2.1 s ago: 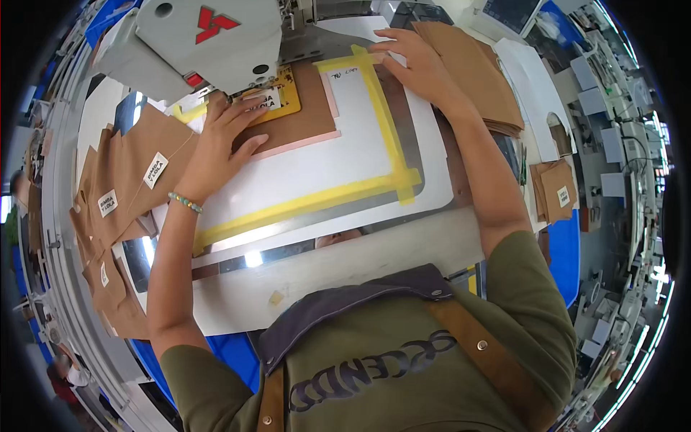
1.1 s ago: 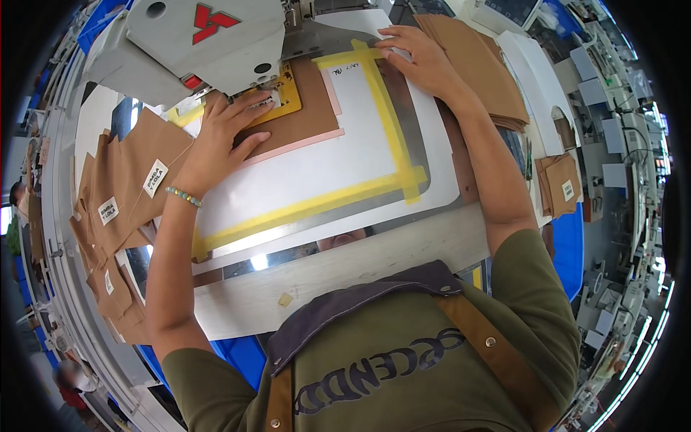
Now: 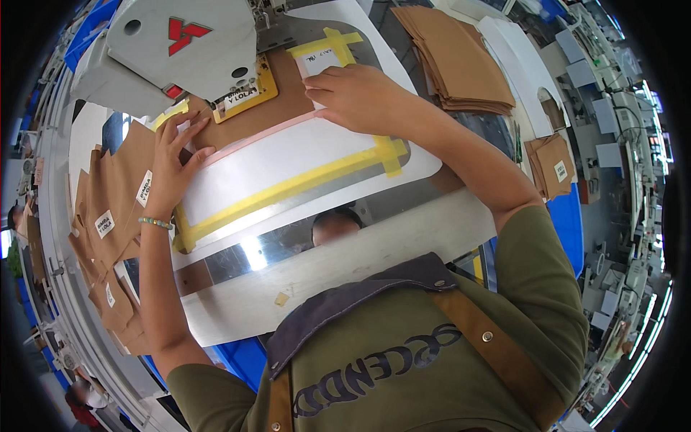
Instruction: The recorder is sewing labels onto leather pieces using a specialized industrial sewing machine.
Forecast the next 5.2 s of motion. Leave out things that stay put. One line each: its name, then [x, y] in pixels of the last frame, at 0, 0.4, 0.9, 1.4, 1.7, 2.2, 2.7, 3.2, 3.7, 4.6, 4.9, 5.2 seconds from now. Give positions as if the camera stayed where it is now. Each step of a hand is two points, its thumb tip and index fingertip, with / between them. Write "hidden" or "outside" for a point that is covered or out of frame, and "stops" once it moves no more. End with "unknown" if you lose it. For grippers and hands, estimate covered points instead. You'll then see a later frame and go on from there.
brown leather piece: [259, 110] [282, 110] [147, 155] [164, 154] [158, 149] [146, 164] stops
brown leather piece: [456, 54] [456, 54] [456, 54] [459, 55] [457, 49] [437, 48] [314, 94] [279, 112] [280, 117] [292, 103] [303, 106] [303, 106]
left hand: [208, 151]/[205, 121] [231, 144]/[235, 135] [127, 210]/[126, 198] [157, 195]/[157, 169] [185, 172]/[177, 142] [224, 171]/[224, 140] [275, 155]/[282, 144] [242, 182]/[243, 153] [245, 188]/[234, 154] [239, 191]/[233, 159] [234, 191]/[229, 160] [229, 188]/[223, 158]
right hand: [317, 111]/[319, 98] [342, 118]/[341, 114] [461, 82]/[459, 71] [449, 87]/[456, 79] [464, 82]/[461, 78] [395, 82]/[391, 76] [352, 148]/[341, 125] [348, 147]/[337, 108] [364, 146]/[348, 107] [356, 152]/[340, 119] [392, 107]/[382, 77] [556, 84]/[559, 77]

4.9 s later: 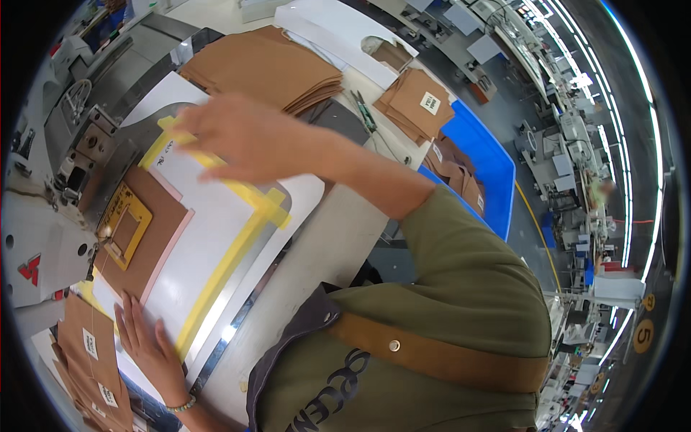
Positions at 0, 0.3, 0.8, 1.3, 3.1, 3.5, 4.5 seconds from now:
right hand: [204, 183]/[186, 158] [376, 26]/[377, 17] [372, 47]/[374, 46] [381, 53]/[388, 54] [358, 51]/[362, 54] stops

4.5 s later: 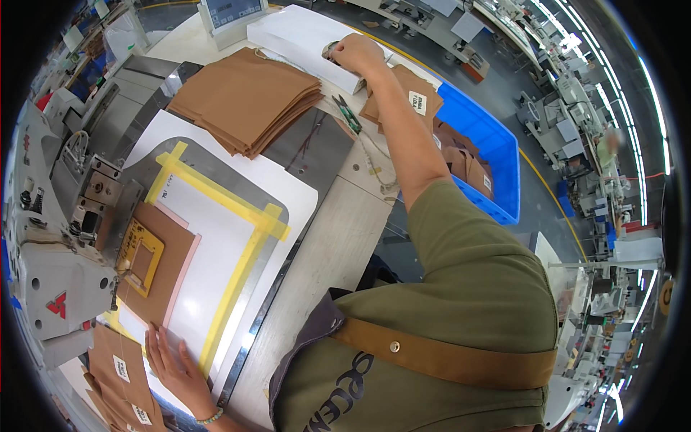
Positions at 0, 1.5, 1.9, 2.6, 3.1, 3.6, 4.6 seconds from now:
stack of white printed labels: hidden hidden hidden [346, 50] [313, 35] [176, 264] [197, 304]
left hand: [176, 345]/[159, 329] [177, 344]/[160, 328] [177, 344]/[160, 328] [177, 345]/[160, 327] [170, 352]/[155, 334] [151, 295]/[184, 262] [209, 322]/[173, 303]
right hand: [332, 55]/[336, 56] [340, 63]/[347, 54] [343, 56]/[346, 53] [350, 50]/[352, 47] [325, 28]/[328, 17] [199, 250]/[194, 246] [217, 304]/[185, 296]

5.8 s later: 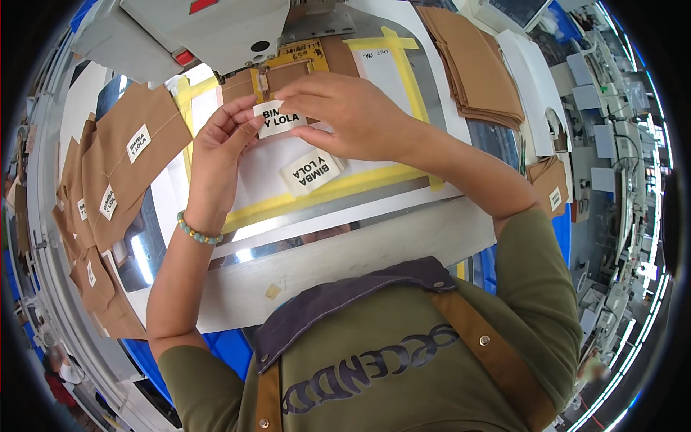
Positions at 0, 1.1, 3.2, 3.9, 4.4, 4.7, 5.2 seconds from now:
brown leather piece: [292, 82] [292, 82] [292, 82] [276, 98] [274, 102] [274, 102] [265, 89]
white BIMBA Y LOLA label: [280, 118] [289, 76] [271, 66] [262, 83] [259, 84] [259, 85] [254, 72]
left hand: [256, 120]/[255, 99] [278, 120]/[277, 86] unknown
right hand: [297, 134]/[287, 114] [318, 97]/[313, 77] [319, 76]/[290, 68] [383, 48]/[372, 38] stops

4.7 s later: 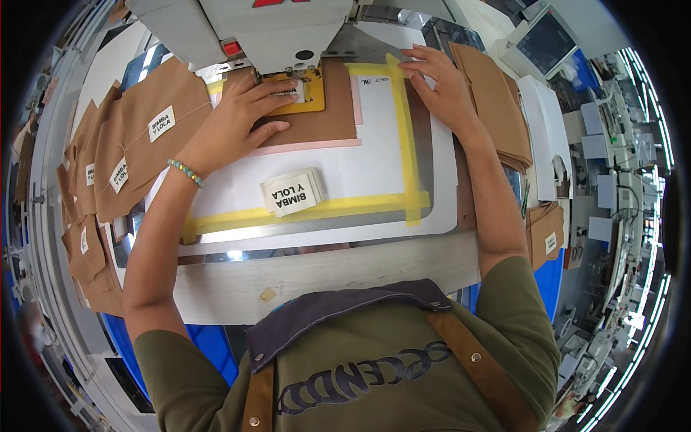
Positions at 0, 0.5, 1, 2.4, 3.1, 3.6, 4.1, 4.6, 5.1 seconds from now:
brown leather piece: [162, 116] [162, 116] [162, 116] [128, 134] [143, 173] [130, 198] [107, 221] [93, 170] [100, 164]
brown leather piece: [297, 112] [290, 98] [286, 101] [194, 105] [171, 129] stops
brown leather piece: hidden hidden hidden [489, 99] [487, 89] [484, 86] [488, 91] [498, 85] [447, 91]
white BIMBA Y LOLA label: [285, 93] [282, 79] [284, 80] [191, 106] [171, 131] stops
pile of labeled brown leather pieces: [102, 184] [102, 184] [102, 184] [102, 184] [73, 249] [101, 293] [112, 283] stops
left hand: [277, 124]/[293, 97] [276, 109]/[284, 85] [229, 127]/[229, 88] [141, 138]/[149, 117] [122, 134]/[107, 131] [101, 239]/[87, 248] [117, 207]/[103, 199] [102, 196]/[91, 180] [271, 170]/[286, 134]
right hand: [411, 75]/[404, 66] [407, 78]/[402, 70] [388, 99]/[375, 89] [506, 134]/[507, 119] [508, 139]/[504, 131] [507, 139]/[502, 131] [508, 133]/[503, 124] [534, 104]/[534, 101] [407, 118]/[397, 111]

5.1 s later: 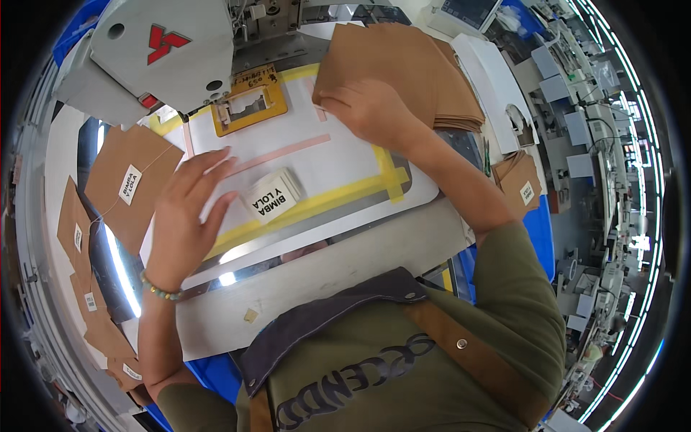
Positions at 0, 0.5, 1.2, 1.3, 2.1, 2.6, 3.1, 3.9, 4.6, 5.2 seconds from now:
brown leather piece: [373, 70] [368, 68] [497, 9] [486, 6] [292, 96] [245, 111] [256, 124] stops
brown leather piece: hidden [335, 108] [393, 82] [394, 79] [390, 82] [390, 82] [390, 82] [399, 94] [439, 63] [421, 66]
stack of white printed labels: [271, 195] [271, 195] [271, 195] [271, 195] [271, 195] [271, 195] [271, 195] [271, 195] [288, 234] [290, 226]
left hand: [220, 194]/[224, 157] [294, 209]/[310, 163] [340, 147]/[354, 115] [353, 154]/[366, 118] [239, 169]/[240, 137] [199, 170]/[208, 151] [204, 199]/[201, 165] [272, 313]/[265, 274] [290, 271]/[282, 210] [302, 229]/[307, 176]
right hand: [339, 108]/[327, 104] [340, 91]/[337, 91] [550, 25]/[554, 17] [522, 21]/[516, 17] [256, 166]/[251, 160] [303, 159]/[291, 116] [327, 152]/[309, 119] [392, 117]/[371, 95] [451, 40]/[451, 38] [441, 92]/[427, 77]

